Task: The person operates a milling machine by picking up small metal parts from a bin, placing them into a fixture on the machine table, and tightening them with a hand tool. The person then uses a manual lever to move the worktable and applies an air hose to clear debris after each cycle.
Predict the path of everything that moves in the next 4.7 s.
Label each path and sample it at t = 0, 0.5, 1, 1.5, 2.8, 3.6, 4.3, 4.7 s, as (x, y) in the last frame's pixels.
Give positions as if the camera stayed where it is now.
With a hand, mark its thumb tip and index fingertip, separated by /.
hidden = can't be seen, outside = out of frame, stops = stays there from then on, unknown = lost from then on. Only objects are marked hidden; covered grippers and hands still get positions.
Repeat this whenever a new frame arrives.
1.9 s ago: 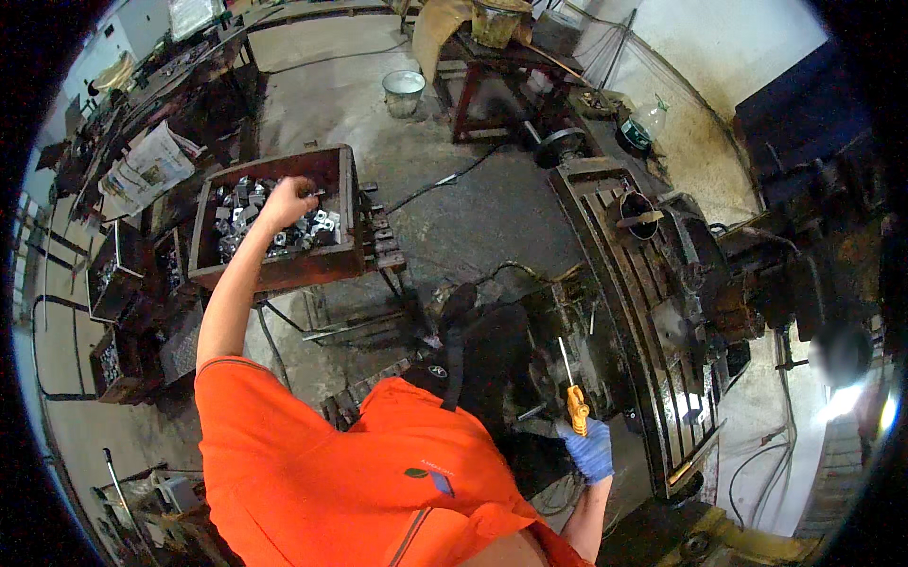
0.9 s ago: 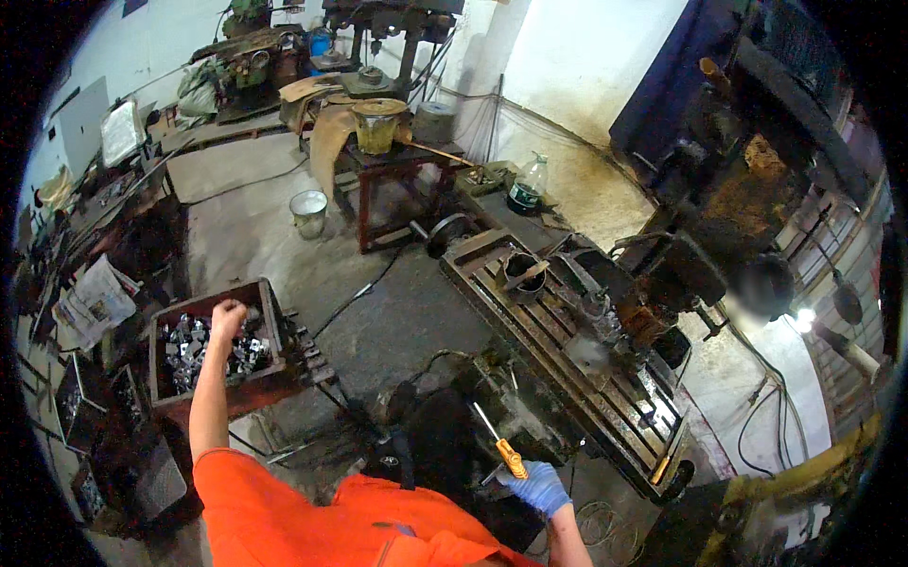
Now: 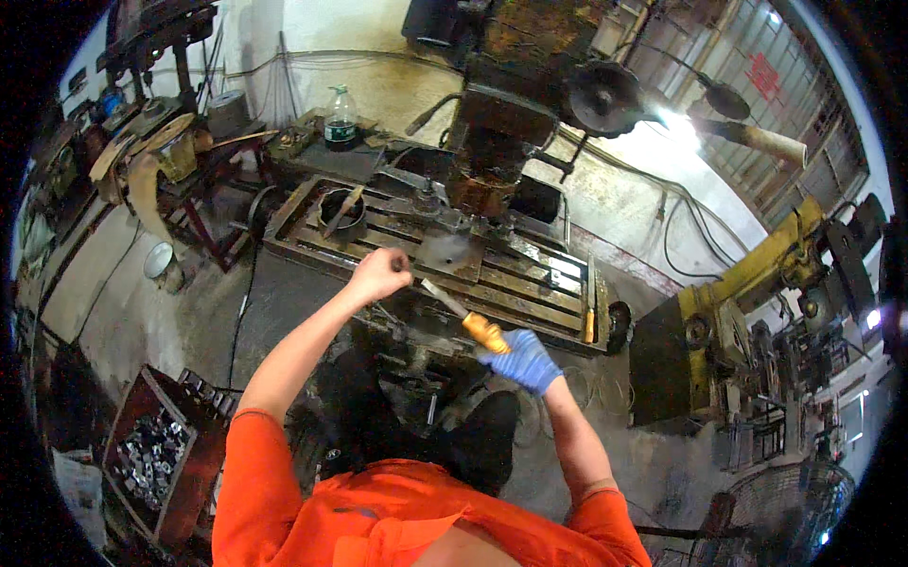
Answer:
orange air blow gun: (480, 329) (500, 324) (496, 337) stops
long machine feed lever: (745, 136) (745, 136) (745, 136) (745, 136) (711, 185) (676, 218) (663, 234) (657, 244)
small metal block: (402, 265) (448, 235) (446, 241) (466, 230) (462, 227) (457, 227) (316, 285) (243, 296)
left hand: (406, 274)/(404, 266) (455, 241)/(435, 238) (437, 253)/(440, 242) (462, 242)/(462, 232) (461, 233)/(449, 229) (458, 233)/(448, 225) (319, 291)/(319, 280) (243, 302)/(242, 293)
right hand: (478, 356)/(487, 350) (490, 337)/(499, 333) (515, 367)/(524, 358) (553, 385)/(557, 378) (791, 234)/(769, 219) (735, 290)/(708, 299) (713, 303)/(684, 292) (697, 308)/(679, 305)

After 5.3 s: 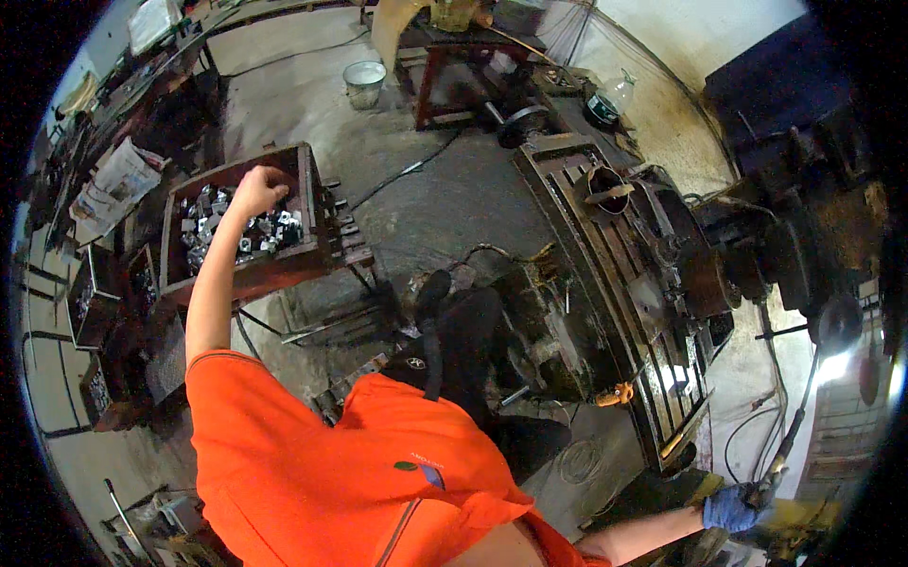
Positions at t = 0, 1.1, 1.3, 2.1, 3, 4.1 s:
orange air blow gun: (617, 394) (617, 394) (617, 394) (670, 421) (665, 335) (624, 387)
long machine feed lever: (785, 447) (845, 448) hidden hidden hidden hidden
small metal block: hidden hidden hidden (487, 194) (462, 216) (646, 282)
left hand: (285, 189)/(280, 180) (280, 214)/(279, 207) (266, 195)/(268, 194) (482, 184)/(488, 180) (464, 202)/(463, 200) (637, 289)/(647, 281)

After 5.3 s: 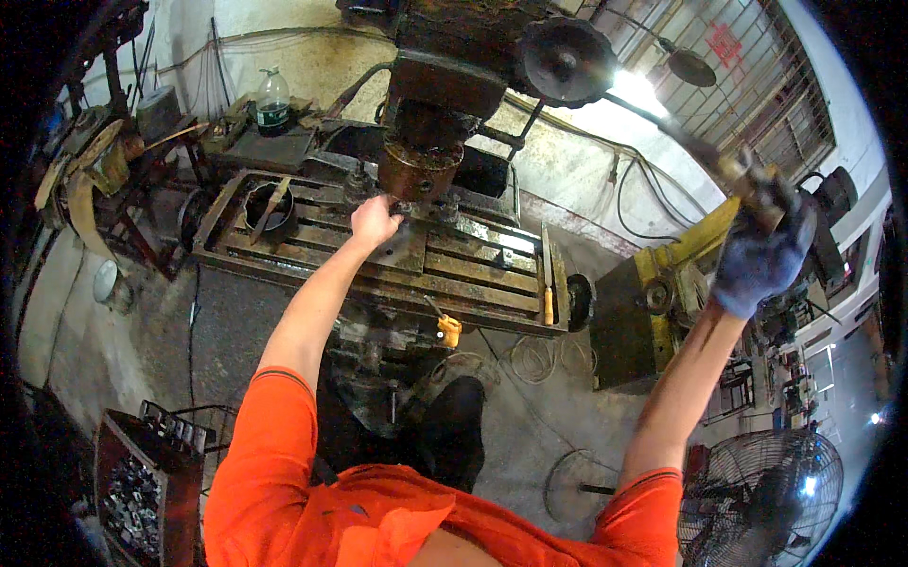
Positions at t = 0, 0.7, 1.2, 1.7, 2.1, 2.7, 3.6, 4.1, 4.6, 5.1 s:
long machine feed lever: (721, 164) (656, 203) (661, 214) (649, 224) (637, 227) (635, 235) (696, 202) (746, 175) (752, 141) (752, 141)
small metal block: (399, 210) (400, 211) (369, 213) (266, 269) (226, 297) (127, 367) hidden hidden hidden hidden
small metal block: hidden hidden hidden hidden hidden hidden hidden (109, 458) (97, 378) (145, 351)
left hand: (400, 219)/(393, 203) (402, 217)/(383, 208) (368, 222)/(374, 209) (269, 275)/(275, 258) (232, 301)/(235, 282) (135, 375)/(131, 356) (154, 466)/(150, 457) (114, 459)/(107, 453) (102, 390)/(94, 373) (145, 354)/(143, 345)
right hand: (802, 212)/(782, 177) (717, 281)/(685, 265) (720, 282)/(687, 278) (692, 295)/(670, 283) (676, 298)/(644, 290) (662, 273)/(663, 253) (735, 221)/(739, 210) (776, 197)/(775, 176) (540, 327)/(535, 329) (438, 338)/(443, 336)

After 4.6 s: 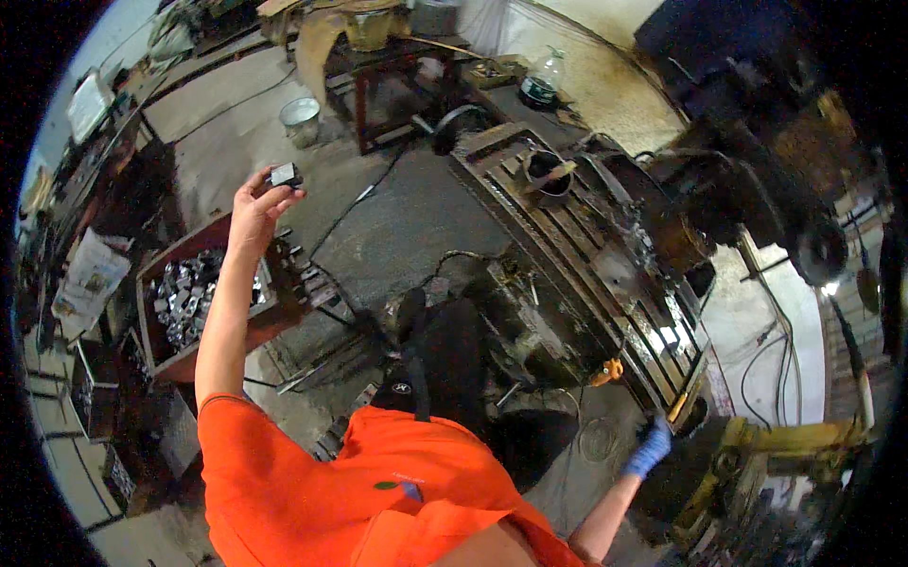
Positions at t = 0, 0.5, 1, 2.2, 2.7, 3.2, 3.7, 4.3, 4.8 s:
orange air blow gun: (609, 371) (611, 368) (691, 377) (627, 374) (627, 359) (613, 370) stops
long machine feed lever: (860, 376) (860, 376) (860, 376) (860, 376) (860, 376) (860, 376) (860, 376) (819, 383) (824, 386)
small metal block: (285, 176) (358, 194) (360, 197) (569, 274) (615, 259) (634, 259) (629, 253) stops
left hand: (284, 189)/(283, 169) (356, 197)/(357, 188) (359, 188)/(363, 185) (564, 275)/(563, 270) (608, 264)/(615, 257) (629, 266)/(632, 258) (626, 262)/(630, 245) (627, 260)/(620, 246) (627, 259)/(620, 245)
right hand: (660, 418)/(654, 416) (583, 370)/(587, 371) (652, 381)/(666, 375) (605, 395)/(614, 401) (604, 365)/(611, 363) (619, 405)/(624, 404) unknown

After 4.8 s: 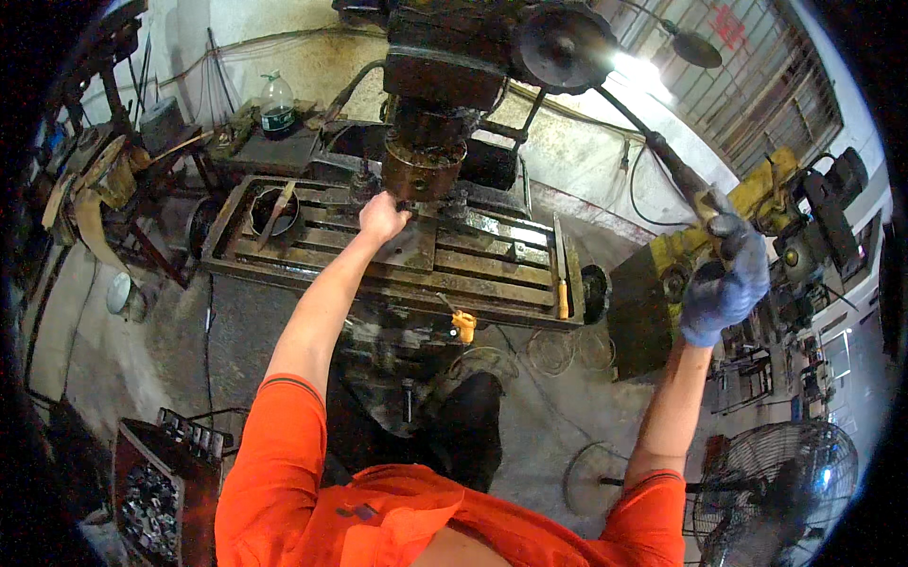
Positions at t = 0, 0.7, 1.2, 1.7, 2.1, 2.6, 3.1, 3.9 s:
long machine feed lever: (691, 187) (676, 203) (677, 187) (669, 193) (666, 197) (651, 205) (638, 213) (668, 192)
wooden-handled oil brush: (275, 213) (275, 213) (275, 213) (352, 212) (389, 212) (398, 232) (377, 231) (403, 222)
small metal block: (404, 207) (405, 207) hidden hidden hidden hidden (353, 261) hidden
left hand: (407, 216)/(393, 208) (408, 218)/(395, 210) (272, 233)/(258, 203) (320, 225)/(321, 219) (378, 211)/(377, 206) (370, 234)/(371, 229) (347, 240)/(351, 236) (378, 231)/(376, 225)
right hand: (741, 244)/(727, 215) (716, 264)/(698, 240) (724, 258)/(711, 232) (723, 264)/(697, 242) (719, 271)/(693, 245) (702, 279)/(672, 255) (681, 286)/(664, 250) (724, 270)/(693, 239)

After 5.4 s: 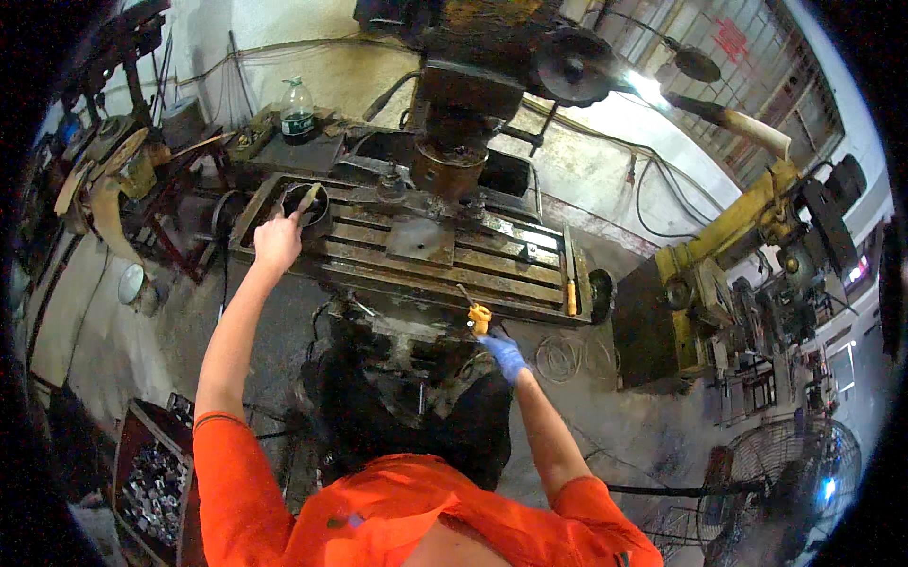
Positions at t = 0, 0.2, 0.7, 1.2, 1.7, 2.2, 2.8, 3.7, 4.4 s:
orange air blow gun: (478, 318) (480, 315) (478, 281) (454, 252) (395, 365) (406, 368) (416, 370) (377, 394) (487, 296)
small metal block: hidden hidden (242, 259) (236, 295) (324, 328) (161, 449) hidden hidden hidden
small metal block: hidden hidden hidden hidden hidden hidden hidden (121, 418) (368, 259)
left hand: (298, 223)/(294, 217) (297, 225)/(291, 214) (252, 257)/(246, 247) (243, 302)/(244, 286) (320, 331)/(328, 316) (167, 451)/(157, 445) (171, 435)/(168, 433) (111, 415)/(118, 411) (375, 267)/(368, 263)
right hand: (481, 336)/(482, 332) (467, 332)/(472, 327) (484, 303)/(507, 294) (464, 274)/(481, 274) (424, 387)/(436, 372) (431, 386)/(442, 374) (437, 391)/(444, 378) (400, 414)/(405, 391) (481, 323)/(493, 321)

